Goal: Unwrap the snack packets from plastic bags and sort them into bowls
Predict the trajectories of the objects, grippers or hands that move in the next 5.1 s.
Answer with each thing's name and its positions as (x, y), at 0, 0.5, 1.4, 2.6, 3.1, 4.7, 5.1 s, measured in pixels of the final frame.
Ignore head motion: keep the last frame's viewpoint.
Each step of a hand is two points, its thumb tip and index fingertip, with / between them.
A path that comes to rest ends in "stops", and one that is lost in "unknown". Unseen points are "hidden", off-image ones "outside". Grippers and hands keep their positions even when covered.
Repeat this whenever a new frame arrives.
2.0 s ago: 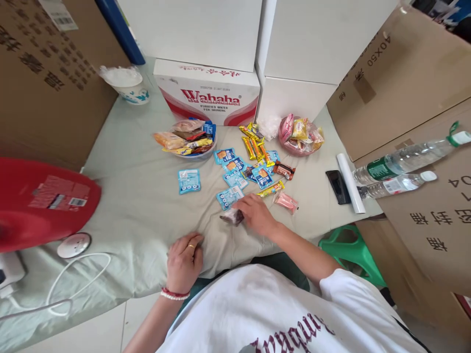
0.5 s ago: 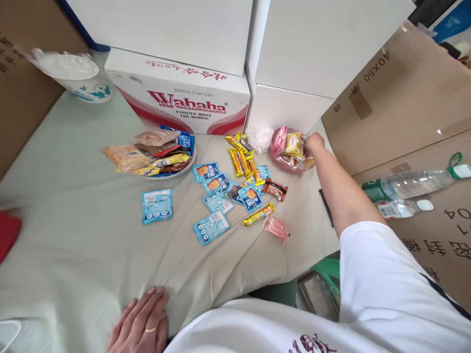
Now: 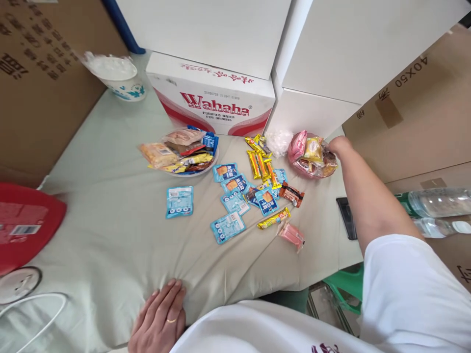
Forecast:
clear plastic wrap sheet: hidden (279, 142) (254, 280) (178, 295) (216, 279) (230, 278) (232, 288)
left hand: (178, 302)/(188, 286) (173, 313)/(185, 300) (238, 283)/(233, 269) (141, 298)/(154, 290) (184, 265)/(190, 261) (183, 267)/(193, 272) (184, 268)/(192, 271)
right hand: (327, 141)/(329, 143) (288, 146)/(288, 149) (286, 260)/(285, 259) unknown

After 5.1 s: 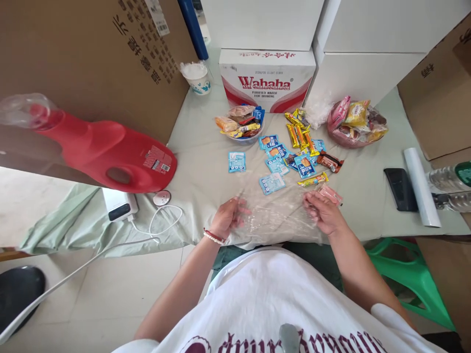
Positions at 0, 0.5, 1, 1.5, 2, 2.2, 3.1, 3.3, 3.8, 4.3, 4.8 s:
clear plastic wrap sheet: (276, 216) (281, 210) (285, 205) (287, 210) (282, 212) (277, 213) (270, 216) (267, 216) (279, 217) (280, 219) (275, 219)
pink snack packet: (331, 195) (331, 195) (331, 195) (330, 194) (348, 191) (298, 200) (275, 202) (279, 203) (278, 207) (293, 197) (276, 205)
left hand: (244, 196)/(247, 205) (253, 194)/(251, 197) (274, 197)/(279, 195) (258, 210)/(254, 194) (258, 214)/(256, 194) (262, 213)/(256, 193) (257, 212)/(250, 209) (241, 222)/(240, 232) (264, 211)/(264, 197) (260, 208)/(260, 191) (256, 206)/(259, 190)

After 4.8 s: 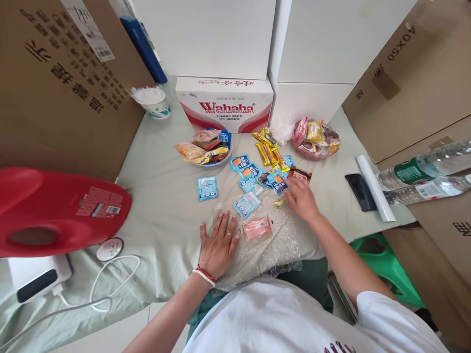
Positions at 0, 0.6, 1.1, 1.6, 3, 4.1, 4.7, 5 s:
clear plastic wrap sheet: (261, 242) (261, 242) (261, 242) (261, 242) (261, 242) (247, 232) (246, 226) (233, 234)
pink snack packet: (257, 228) (257, 228) (257, 228) (257, 228) (257, 228) (257, 228) (257, 228) (246, 233)
small dark snack packet with yellow end: (265, 178) (265, 178) (265, 178) (263, 182) (239, 235) (245, 234) stops
blue snack sachet: (277, 182) (277, 182) (297, 178) (291, 180) stops
left hand: (234, 234)/(236, 216) (227, 235)/(231, 218) (227, 236)/(231, 218) (230, 238)/(231, 218) (229, 237)/(229, 217) (212, 244)/(214, 248) (221, 226)/(215, 224) (216, 226)/(214, 228)
right hand: (284, 192)/(279, 182) (284, 177)/(289, 175) (293, 175)/(295, 177) (269, 177)/(260, 173) (248, 245)/(238, 230) (273, 224)/(269, 223) (248, 203)/(247, 200) (248, 240)/(239, 237)

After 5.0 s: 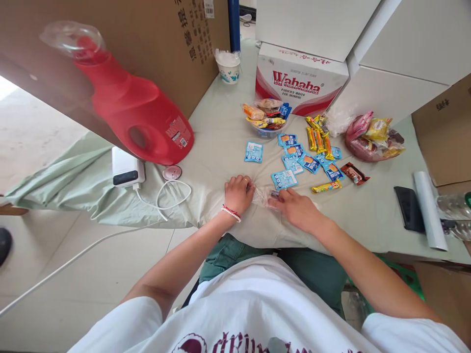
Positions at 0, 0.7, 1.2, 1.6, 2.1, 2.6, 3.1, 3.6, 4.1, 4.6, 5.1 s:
clear plastic wrap sheet: (265, 199) (291, 205) (294, 205) (270, 189) (277, 186) (331, 161) (371, 142) (374, 141) (378, 141) (383, 140) (383, 140)
pink snack packet: (274, 204) (287, 204) (286, 201) (283, 194) (281, 186) (334, 161) (371, 143) (374, 143) (378, 142) (383, 141) (383, 141)
clear plastic wrap sheet: hidden hidden hidden hidden hidden hidden hidden (335, 122) (358, 112) (291, 202) (300, 200)
left hand: (252, 186)/(250, 188) (279, 208)/(284, 194) (277, 210)/(284, 194) (268, 215)/(276, 208) (248, 206)/(253, 203) (251, 206)/(257, 201) (252, 206)/(257, 201) (252, 205)/(256, 201) (249, 207)/(252, 203) (294, 196)/(284, 197) (275, 184)/(267, 187)
right hand: (280, 206)/(271, 202) (292, 229)/(286, 214) (307, 207)/(308, 209) (271, 192)/(273, 190) (285, 188)/(280, 183) unknown

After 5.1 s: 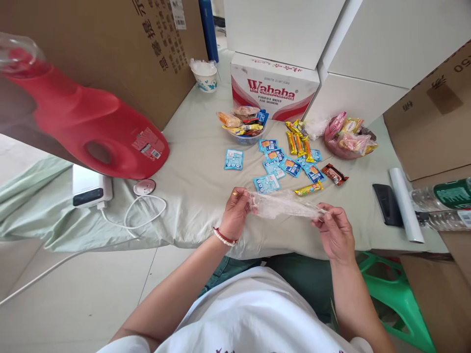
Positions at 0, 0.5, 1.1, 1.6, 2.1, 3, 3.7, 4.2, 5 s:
clear plastic wrap sheet: (281, 206) (270, 208) (278, 216) (262, 212) (272, 215) (262, 224) stops
bunch of yellow snack bars: (298, 144) (298, 144) (298, 144) (298, 144) (298, 144) (298, 144) (298, 144) (291, 136) (343, 200)
left hand: (252, 192)/(247, 195) (276, 243)/(279, 237) (269, 200)/(265, 203) (224, 196)/(220, 200) (243, 215)/(243, 194) (235, 210)/(237, 194) (235, 204)/(239, 188) (236, 204)/(240, 188) (240, 209)/(239, 186)
right hand: (325, 214)/(325, 217) (289, 212)/(282, 207) (296, 206)/(298, 207) (292, 197)/(291, 199) (308, 190)/(310, 179) (286, 213)/(282, 199) (309, 170)/(305, 169) (285, 142)/(298, 141) (334, 203)/(344, 205)

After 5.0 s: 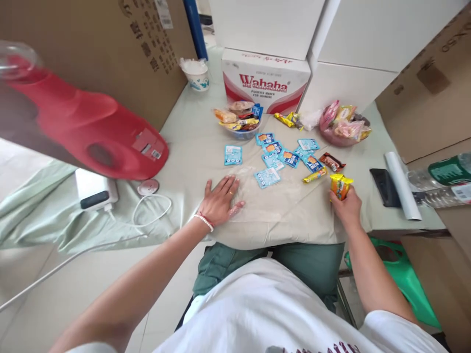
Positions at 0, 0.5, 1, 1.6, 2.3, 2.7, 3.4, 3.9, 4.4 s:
clear plastic wrap sheet: (269, 208) (269, 208) (269, 208) (269, 208) (269, 208) (259, 218) (267, 196) (253, 198) (251, 199)
bunch of yellow snack bars: (341, 185) (254, 193) (255, 197) (255, 202) (265, 200) (265, 200) (268, 199) (264, 202) (260, 201)
left hand: (242, 201)/(239, 180) (244, 216)/(240, 182) (245, 219)/(239, 183) (243, 217)/(238, 183) (216, 215)/(236, 206) (231, 221)/(235, 206) (249, 215)/(261, 205) (257, 207)/(266, 201) (223, 191)/(225, 188)
right hand: (332, 189)/(342, 190) (266, 199)/(259, 187) (266, 203)/(260, 192) (263, 209)/(260, 194) (272, 225)/(274, 206) (285, 224)/(278, 223) (268, 176)/(268, 162) (269, 197)/(265, 198) (262, 212)/(255, 209)

